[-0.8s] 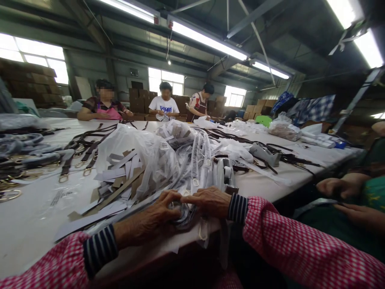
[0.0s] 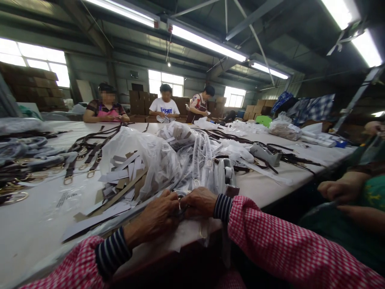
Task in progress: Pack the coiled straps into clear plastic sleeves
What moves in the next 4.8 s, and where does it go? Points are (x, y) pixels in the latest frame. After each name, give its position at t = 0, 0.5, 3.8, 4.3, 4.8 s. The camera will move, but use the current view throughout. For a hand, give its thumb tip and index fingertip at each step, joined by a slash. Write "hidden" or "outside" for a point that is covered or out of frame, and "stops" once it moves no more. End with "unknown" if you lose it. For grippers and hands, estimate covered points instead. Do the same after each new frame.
coiled strap in clear plastic sleeve: (180, 206) (179, 205) (89, 274) (108, 265) (151, 199)
brown and white cardboard strip: hidden hidden (160, 219) (163, 220) (172, 210)
left hand: (179, 215)/(183, 216) (180, 213)/(175, 214) (76, 277)/(83, 257) (103, 260)/(113, 241) (148, 197)/(152, 192)
right hand: (185, 216)/(180, 209) (187, 212)/(180, 203) (162, 221)/(163, 228) (162, 222)/(170, 223) (170, 209)/(171, 208)

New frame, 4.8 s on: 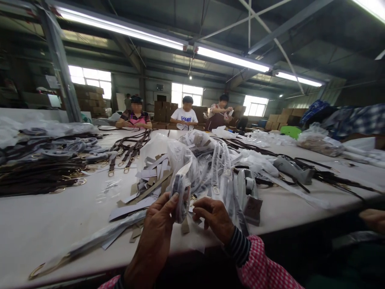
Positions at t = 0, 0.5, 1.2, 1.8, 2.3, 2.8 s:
coiled strap in clear plastic sleeve: (182, 195) (195, 197) (196, 193) (197, 196) hidden hidden
brown and white cardboard strip: (195, 211) (204, 207) (225, 198) (220, 203) (222, 209) (231, 241)
left hand: (180, 193)/(182, 190) (195, 196)/(193, 193) (194, 192)/(192, 191) (195, 196)/(193, 194) unknown
right hand: (193, 209)/(193, 209) (204, 195)/(205, 204) (248, 196)/(248, 201) (243, 202)/(244, 208) (246, 208)/(229, 206) (225, 251)/(218, 234)

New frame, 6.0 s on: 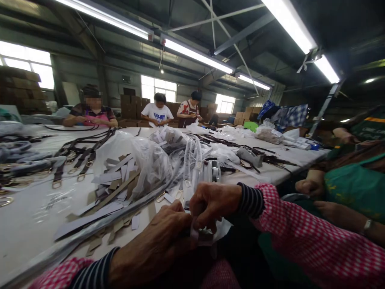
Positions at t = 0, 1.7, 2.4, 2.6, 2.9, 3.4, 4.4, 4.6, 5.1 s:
coiled strap in clear plastic sleeve: (196, 228) (157, 188) (163, 189) (164, 189) (170, 193) (186, 201) (184, 206) (186, 205) (189, 209)
brown and white cardboard strip: (200, 235) (158, 185) (166, 185) (167, 186) (166, 185) (186, 193) (183, 195) (186, 192) (187, 190)
piece of clear tape: hidden hidden (218, 179) (218, 185) (216, 196) (190, 197) hidden hidden hidden
left hand: (195, 239)/(194, 238) (163, 189)/(156, 184) (170, 186)/(165, 186) (169, 186)/(165, 185) (170, 186)/(165, 185) (189, 196)/(184, 196) (187, 190)/(180, 198) (189, 188)/(182, 195) (186, 188)/(181, 201)
right hand: (196, 233)/(199, 227) (227, 179)/(227, 182) (218, 179)/(222, 184) (219, 186)/(223, 193) (217, 194)/(221, 202) (193, 197)/(196, 209) (187, 195)/(193, 207) (190, 195)/(193, 203) (198, 190)/(196, 195)

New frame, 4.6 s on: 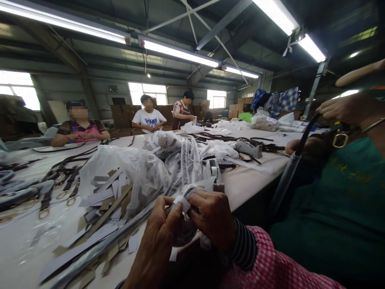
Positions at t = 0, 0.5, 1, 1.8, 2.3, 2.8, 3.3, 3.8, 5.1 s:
coiled strap in clear plastic sleeve: (183, 218) (186, 224) (179, 219) (174, 218) (172, 217) (172, 217) (172, 215) (177, 226) (185, 229)
brown and white cardboard strip: (182, 203) (182, 202) (176, 202) (171, 204) (168, 206) (168, 206) (167, 205) (168, 210) (179, 212)
piece of clear tape: hidden hidden hidden hidden (216, 178) (216, 188) (216, 190) (220, 201) (182, 215)
left hand: (183, 200)/(178, 208) (180, 200)/(178, 215) (173, 196)/(172, 209) unknown
right hand: (187, 206)/(192, 214) (194, 200)/(192, 206) (194, 198)/(192, 197) (219, 182)/(222, 184) (217, 181)/(221, 183) (218, 187)/(222, 191) (218, 186)/(222, 191) (220, 194)/(228, 200) (183, 214)/(193, 224)

